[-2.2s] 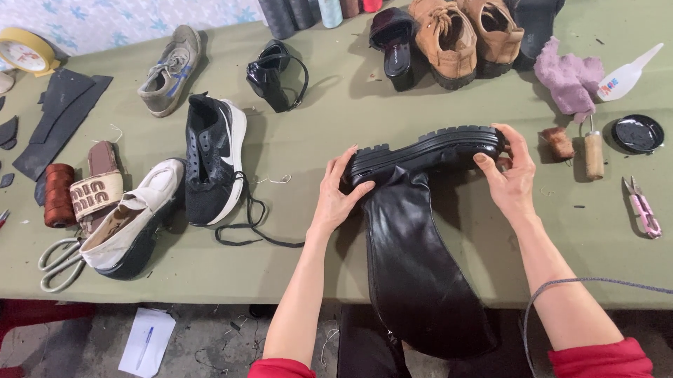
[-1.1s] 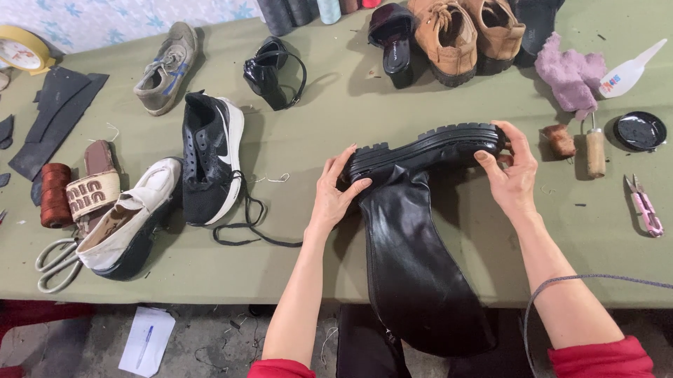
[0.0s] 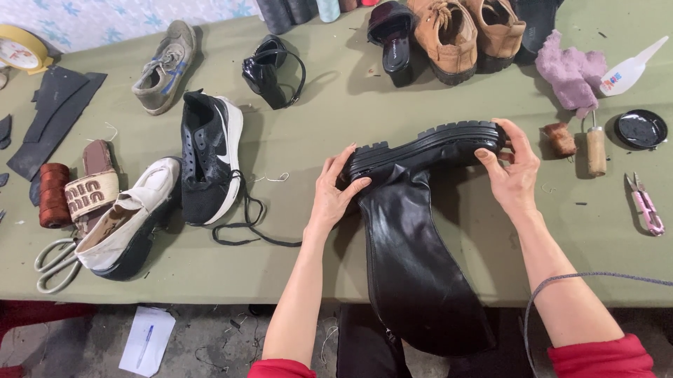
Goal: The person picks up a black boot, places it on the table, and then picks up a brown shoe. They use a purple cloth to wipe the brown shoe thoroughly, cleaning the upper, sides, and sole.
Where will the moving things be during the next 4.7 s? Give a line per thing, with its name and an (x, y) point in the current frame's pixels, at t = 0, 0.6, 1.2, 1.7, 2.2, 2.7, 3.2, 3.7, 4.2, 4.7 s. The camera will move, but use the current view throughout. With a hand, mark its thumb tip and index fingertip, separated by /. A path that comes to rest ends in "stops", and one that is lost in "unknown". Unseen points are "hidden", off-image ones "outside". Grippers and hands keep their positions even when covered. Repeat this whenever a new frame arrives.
tall black leather boot: (404, 214) (404, 215) (402, 214) (394, 202) (417, 206) (432, 204) (425, 177) (414, 181) (420, 178) (410, 181)
left hand: (370, 181)/(353, 147) (371, 181)/(355, 149) (370, 180)/(351, 146) (333, 150)/(324, 148) (378, 208)/(345, 167) (383, 190)/(352, 163) (324, 165)/(316, 156) (326, 224)/(317, 193) (350, 142)/(305, 129) (341, 149)/(300, 131)
right hand: (477, 149)/(498, 121) (477, 148)/(499, 122) (478, 147)/(499, 118) (505, 151)/(502, 116) (529, 179)/(488, 181) (463, 220)/(455, 232) (470, 165)/(461, 149) (464, 171)/(475, 137) (463, 180)/(473, 152) (474, 180)/(473, 165)

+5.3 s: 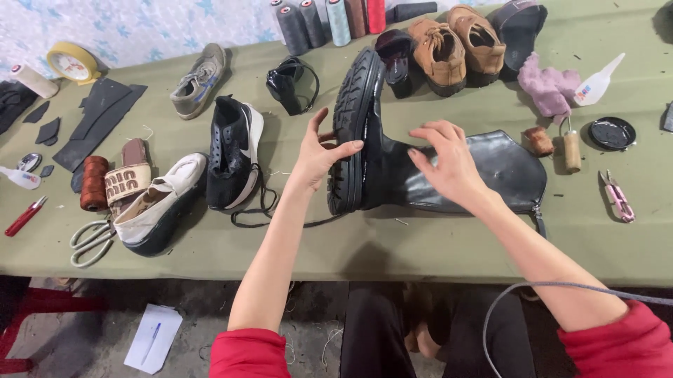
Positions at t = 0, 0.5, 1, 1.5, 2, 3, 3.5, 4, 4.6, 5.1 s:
tall black leather boot: (400, 168) (387, 144) (350, 27) (360, 11) (378, 53) (383, 48) (382, 50) (371, 70) (359, 77) (370, 63)
left hand: (363, 143)/(323, 109) (315, 98)/(302, 104) outside outside/(326, 4) (334, 43)/(335, 59) (352, 32)/(328, 78) (344, 36)/(330, 68) (324, 63)/(298, 64) (350, 87)/(319, 84) (345, 66)/(338, 53)
right hand: (414, 155)/(414, 137) (458, 182)/(464, 160) (466, 178)/(470, 159) (460, 182)/(459, 174) (460, 182)/(457, 176) (461, 180)/(457, 179) stops

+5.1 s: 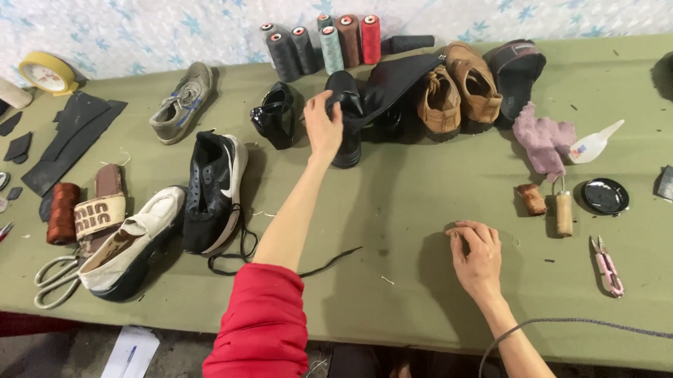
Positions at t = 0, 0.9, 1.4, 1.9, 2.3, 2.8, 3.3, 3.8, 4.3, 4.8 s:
black heeled mule sandal: (390, 120) (390, 120) (390, 120) (390, 120) (390, 120) (406, 112) (380, 114) (395, 128) (398, 136) (398, 136)
left hand: (337, 107)/(330, 94) (288, 241)/(287, 229) (292, 242)/(298, 239) (292, 245)/(299, 243) (374, 191)/(377, 176) (401, 103)/(377, 103) (367, 109)/(371, 120) (396, 143)/(381, 132) (388, 148)/(371, 122) (350, 140)/(338, 105)
right hand: (456, 236)/(451, 236) (460, 227)/(454, 232) (459, 228)/(457, 231) (458, 229)/(456, 232) (453, 235)/(453, 234) (448, 243)/(448, 238) (452, 242)/(449, 239) (450, 247)/(449, 243) (447, 249)/(445, 244) (445, 251)/(444, 243)

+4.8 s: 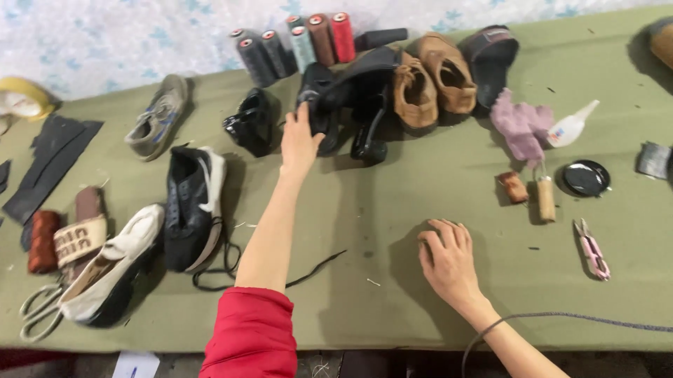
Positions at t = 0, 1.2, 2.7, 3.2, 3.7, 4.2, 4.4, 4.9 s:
brown leather shoe without laces: (447, 75) (446, 68) (414, 207) (408, 194) (402, 196) (408, 194) (396, 190) (396, 194)
purple cloth: (523, 126) (523, 126) (507, 120) (507, 122) (409, 187) (448, 160) (405, 178) (419, 163)
left hand: (321, 141)/(304, 108) (328, 181)/(330, 168) (384, 240)/(374, 194) (369, 209)/(366, 185) (385, 221)/(374, 182) (383, 226)/(376, 184) (377, 225)/(367, 185) (377, 231)/(367, 187)
right hand: (423, 245)/(422, 238) (452, 117)/(465, 95) (506, 141)/(519, 114) (518, 119)/(525, 111) (426, 195)/(427, 171) (451, 193)/(445, 171) (409, 211)/(397, 190) (431, 193)/(422, 172)

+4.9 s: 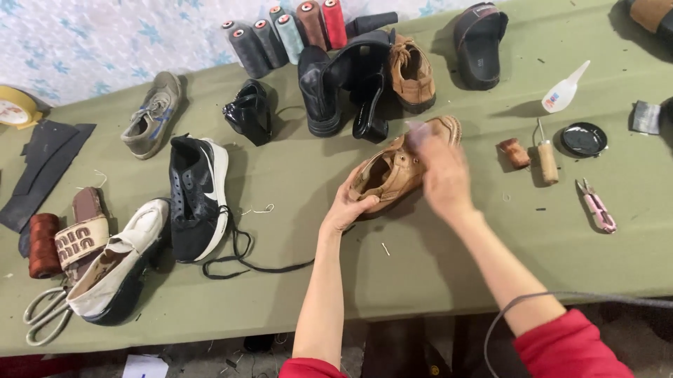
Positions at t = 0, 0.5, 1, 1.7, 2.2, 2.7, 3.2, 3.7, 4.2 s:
brown leather shoe without laces: (400, 168) (425, 160) (415, 164) (427, 148) (413, 161) (416, 153) (416, 149) (410, 154) (421, 139)
purple cloth: (421, 134) (465, 167) (449, 119) (395, 152) (450, 116) (478, 129) (463, 148) (455, 118) (389, 161)
left hand: (384, 204)/(371, 162) (390, 203)/(397, 168) (380, 206)/(393, 180) (381, 211)/(391, 183) (381, 205)/(388, 174) (382, 204)/(385, 170) (381, 203)/(382, 168) (383, 204)/(386, 171) (380, 209)/(386, 181)
right hand: (434, 165)/(424, 144) (487, 190)/(471, 166) (456, 151)/(440, 131) (409, 174)/(393, 172) (469, 148)/(464, 120) (460, 159)/(462, 145) (473, 152)/(476, 142) (466, 149)/(464, 126) (388, 178)/(385, 163)

